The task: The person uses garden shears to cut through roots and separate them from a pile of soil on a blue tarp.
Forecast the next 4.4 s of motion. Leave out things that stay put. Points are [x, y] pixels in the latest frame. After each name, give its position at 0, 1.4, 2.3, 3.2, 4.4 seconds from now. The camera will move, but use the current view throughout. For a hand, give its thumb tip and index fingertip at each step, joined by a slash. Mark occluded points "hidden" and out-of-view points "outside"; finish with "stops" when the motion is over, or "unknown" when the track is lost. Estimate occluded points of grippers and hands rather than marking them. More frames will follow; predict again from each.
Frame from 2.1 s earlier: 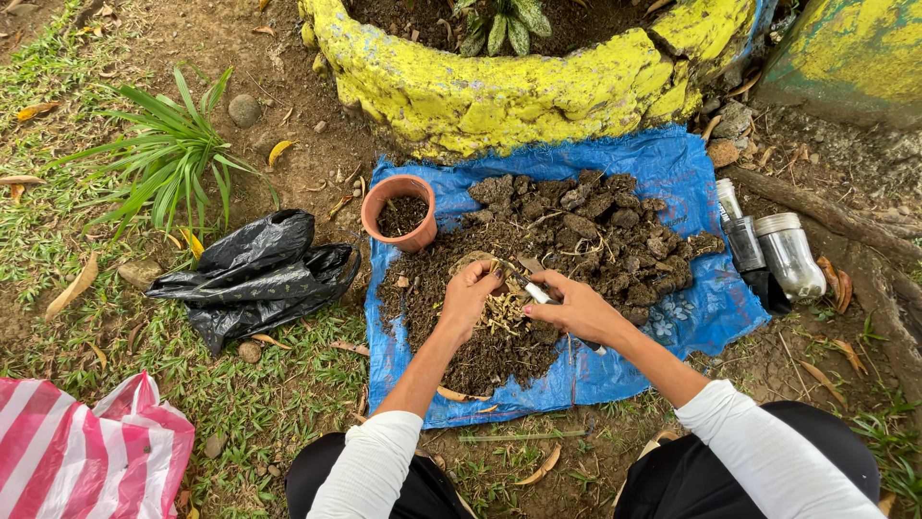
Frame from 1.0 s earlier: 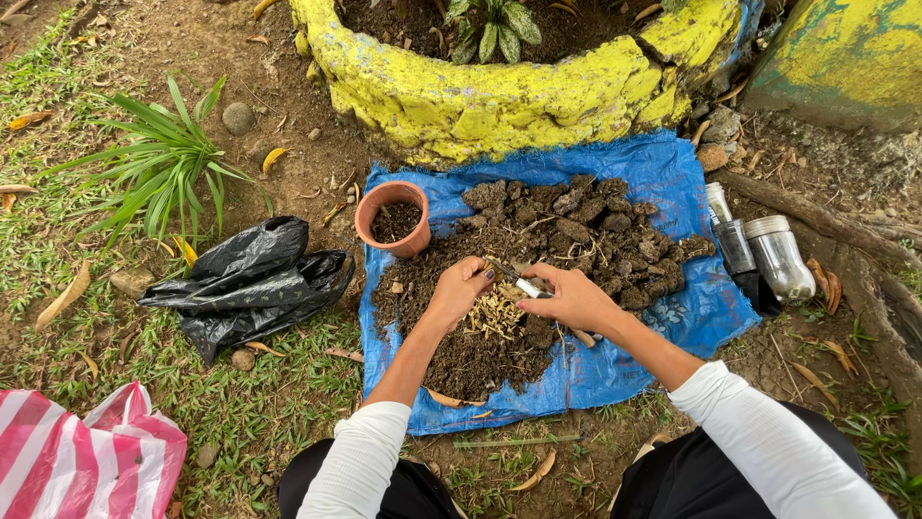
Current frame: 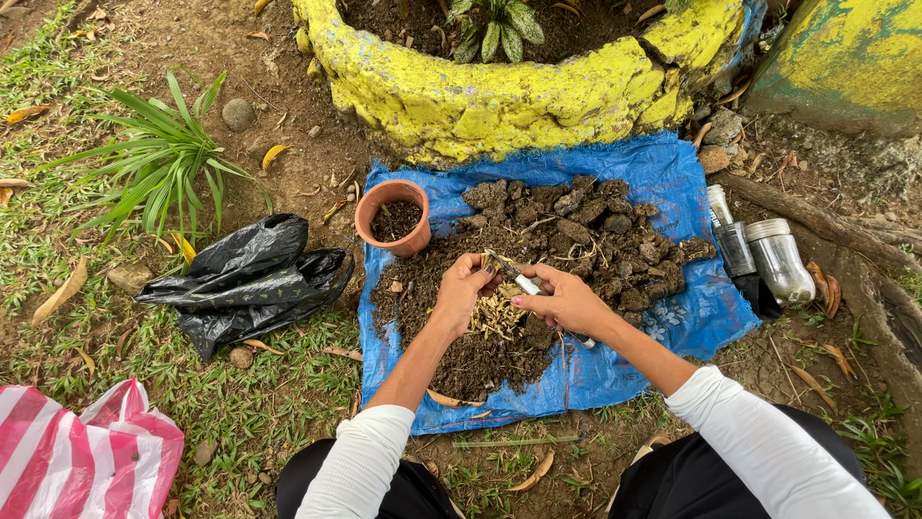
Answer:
left hand: [489, 266]/[494, 263] [491, 278]/[491, 275] [489, 279]/[489, 273] [488, 278]/[489, 268] [478, 269]/[475, 263]
right hand: [515, 302]/[513, 276] [519, 314]/[521, 274] [520, 310]/[523, 293] [518, 309]/[523, 288] [512, 315]/[520, 280]

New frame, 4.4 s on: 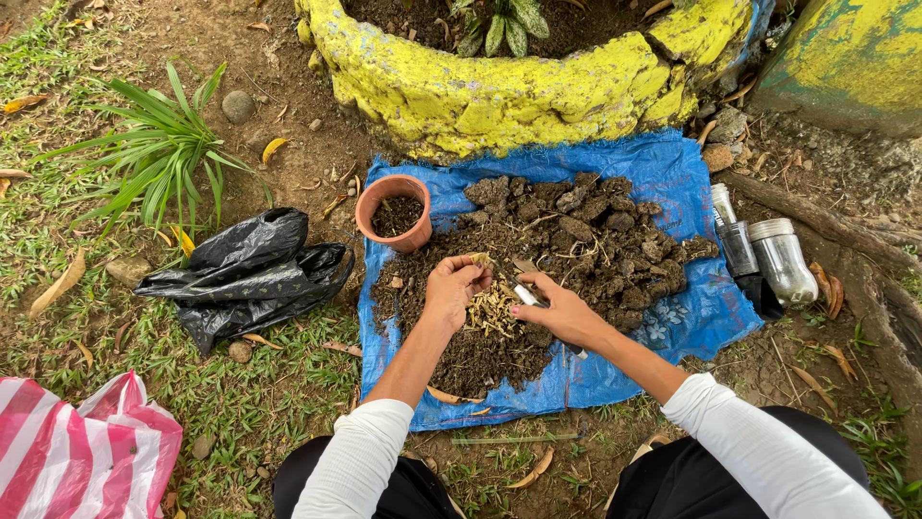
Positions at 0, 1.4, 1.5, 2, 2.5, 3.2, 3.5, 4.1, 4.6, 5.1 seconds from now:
garden shears with white and black handle: [526, 296] [524, 294] [525, 291] [524, 294] [527, 289] [522, 293] [525, 291] [522, 293] [562, 287] [563, 295]
left hand: [479, 264]/[476, 259] [487, 279]/[478, 257] [486, 277]/[477, 258] [484, 278]/[473, 254] [479, 272]/[476, 259] [484, 273]/[475, 260] [479, 272]/[472, 257] [484, 279]/[473, 259] [479, 303]/[484, 289] [506, 299]/[504, 295]
right hand: [512, 311]/[521, 276] [515, 310]/[519, 281] [515, 305]/[519, 283] [517, 314]/[521, 276] [515, 304]/[525, 278] [510, 310]/[520, 279] [515, 306]/[525, 279] [513, 310]/[518, 291] [566, 314]/[569, 272] [570, 324]/[568, 277]

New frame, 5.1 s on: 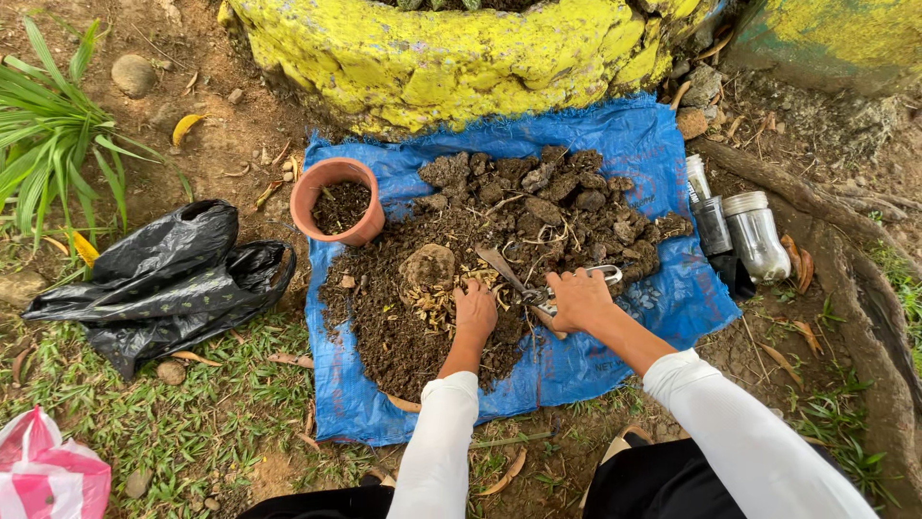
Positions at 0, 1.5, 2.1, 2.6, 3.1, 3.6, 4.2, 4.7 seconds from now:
garden shears with white and black handle: [549, 298] [517, 307] [516, 324] [499, 318] [502, 304] stops
broad dried yellow-brown leaf: hidden [461, 276] [450, 268] [456, 280] [443, 271] [450, 276] [456, 280] [449, 278]
left hand: [489, 300]/[486, 295] [463, 274]/[465, 264] [433, 273]/[429, 262] [473, 293]/[454, 272] [446, 276]/[441, 267] [455, 285]/[452, 270] [457, 293]/[455, 274] [448, 277]/[447, 271]
right hand: [557, 329]/[553, 279] [513, 334]/[519, 301] [517, 358]/[518, 314] [507, 349]/[500, 292] [510, 339]/[504, 288] [505, 327]/[504, 296] [505, 328]/[501, 294] [508, 337]/[497, 286]

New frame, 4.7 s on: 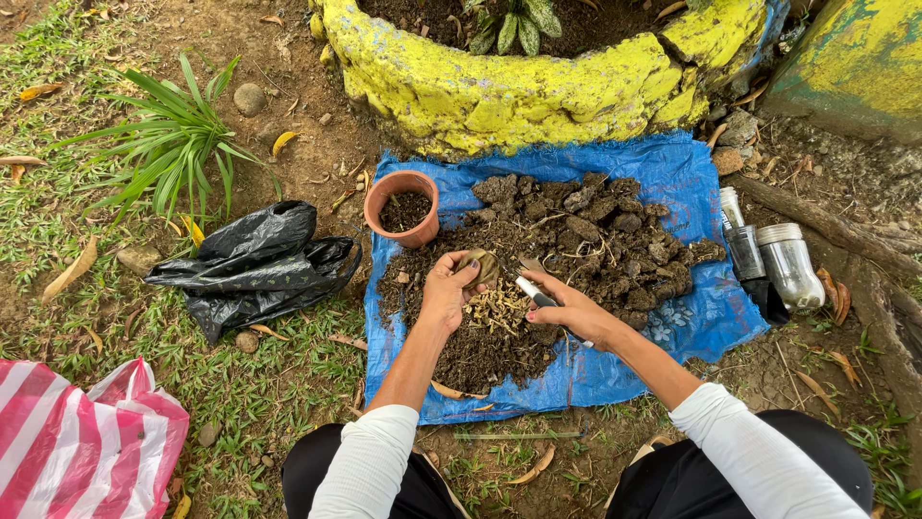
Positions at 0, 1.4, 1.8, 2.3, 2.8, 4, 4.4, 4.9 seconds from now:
right hand: [530, 319]/[522, 273] [523, 309]/[526, 287] [523, 315]/[524, 278] [524, 309]/[530, 286] [524, 319]/[526, 278] [515, 315]/[522, 301] [519, 323]/[524, 286] [518, 315]/[524, 298]

